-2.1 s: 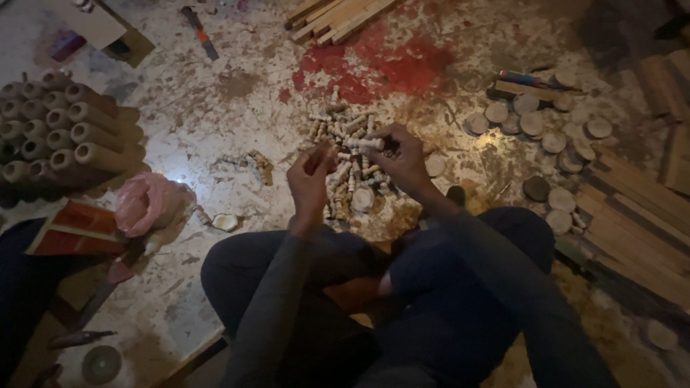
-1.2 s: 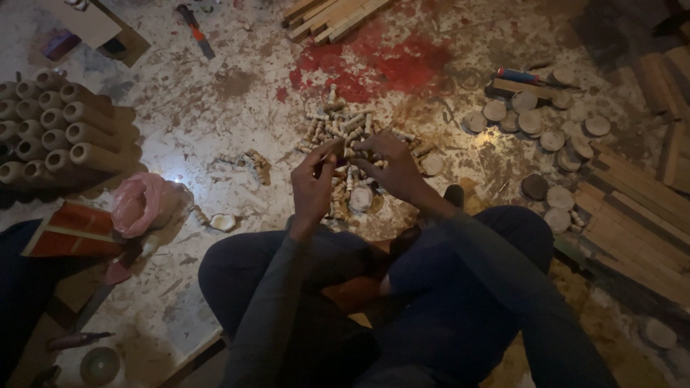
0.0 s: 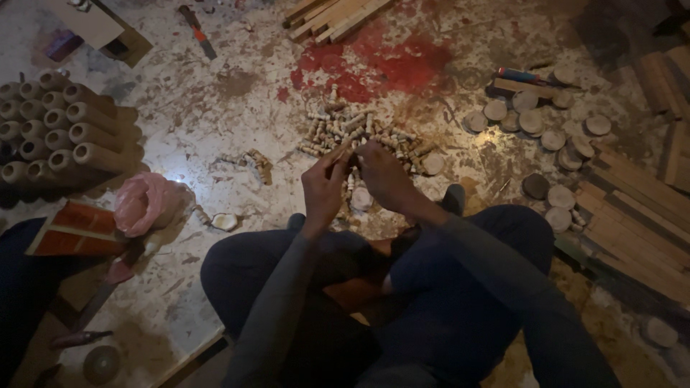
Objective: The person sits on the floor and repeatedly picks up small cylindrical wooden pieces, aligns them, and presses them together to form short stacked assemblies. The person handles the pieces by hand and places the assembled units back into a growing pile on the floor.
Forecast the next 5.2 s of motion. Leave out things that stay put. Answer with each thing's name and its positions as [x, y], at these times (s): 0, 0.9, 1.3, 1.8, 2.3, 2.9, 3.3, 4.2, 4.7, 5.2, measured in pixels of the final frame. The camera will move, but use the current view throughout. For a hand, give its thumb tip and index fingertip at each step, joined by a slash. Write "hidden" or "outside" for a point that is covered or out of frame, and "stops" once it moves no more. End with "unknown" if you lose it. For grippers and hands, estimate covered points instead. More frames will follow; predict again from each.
right hand: [361, 163]/[357, 154] [361, 153]/[361, 147] [359, 159]/[357, 148] [356, 159]/[352, 148] [358, 162]/[364, 166] [357, 170]/[364, 158] [356, 158]/[357, 148] [360, 164]/[361, 169] [358, 162]/[366, 159] [356, 166]/[365, 162]

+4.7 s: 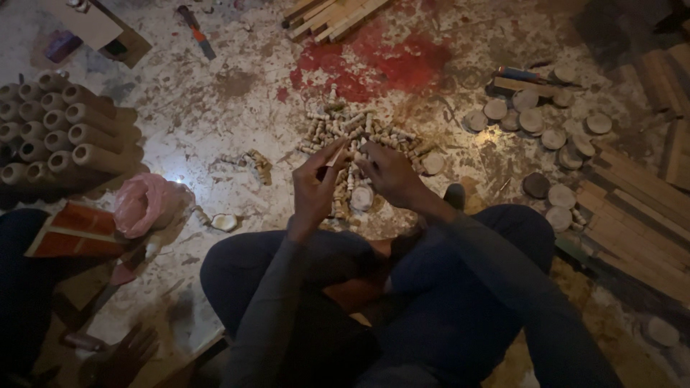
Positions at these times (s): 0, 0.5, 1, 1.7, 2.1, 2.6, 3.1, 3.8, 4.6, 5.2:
small folded sandpaper piece: [334, 157] [337, 161] [320, 163] [341, 159] [346, 158] [332, 156] [346, 164] [341, 165] [341, 159] [346, 163]
left hand: [343, 158]/[342, 139] [346, 160]/[345, 142] [327, 154]/[326, 140] [329, 166]/[343, 147] [333, 171]/[343, 143] [321, 165]/[335, 139] [336, 175]/[348, 151] [341, 164]/[344, 146] [343, 162]/[344, 144] [344, 171]/[350, 149]
right hand: [357, 162]/[365, 159] [355, 166]/[364, 162] [376, 140]/[362, 155] [359, 160]/[349, 156] [360, 155]/[353, 152] [356, 161]/[358, 151] [362, 154]/[365, 142] [362, 167]/[361, 156] [358, 161]/[354, 163] [360, 157]/[356, 173]

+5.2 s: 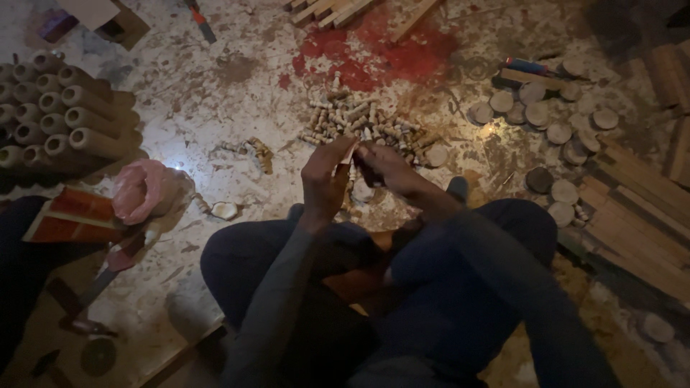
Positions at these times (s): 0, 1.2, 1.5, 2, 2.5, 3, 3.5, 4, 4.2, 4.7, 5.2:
small turned wooden spindle: [361, 152] [363, 140] [361, 136] [364, 142] [371, 128] [357, 141] [361, 145] stops
small folded sandpaper piece: [348, 153] [348, 150] [332, 149] [356, 152] [356, 157] [336, 146] [345, 154] [341, 154] [346, 158] [341, 154] [348, 158]
left hand: [346, 161]/[353, 138] [347, 159]/[350, 135] [333, 148]/[335, 132] [344, 160]/[353, 140] [342, 162]/[355, 144] [321, 157]/[337, 130] [340, 164]/[348, 137] [351, 156]/[351, 138] [340, 164]/[350, 142] [349, 159]/[348, 142] [343, 161]/[351, 144]
right hand: [362, 147]/[357, 164] [361, 150]/[357, 153] [365, 143]/[362, 129] [365, 150]/[359, 138] [373, 134]/[373, 129] [368, 153]/[361, 135] [369, 153]/[366, 140] [369, 156]/[364, 142] [360, 159]/[363, 148] [365, 160]/[374, 155] [358, 155]/[358, 149]

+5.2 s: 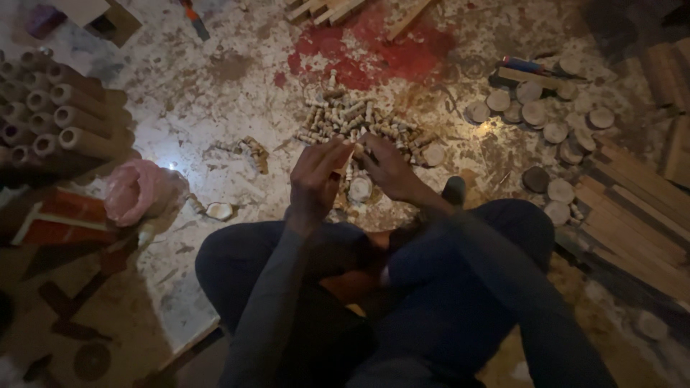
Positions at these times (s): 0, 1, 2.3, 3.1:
small folded sandpaper piece: [345, 158] [327, 155] [325, 152] [353, 165]
left hand: [340, 161]/[348, 144] [342, 149]/[341, 140] [335, 148]/[334, 134] [348, 171]/[358, 152]
right hand: [354, 155]/[355, 148] [362, 154]/[360, 143] [356, 154]/[357, 143] [341, 176]/[342, 166]

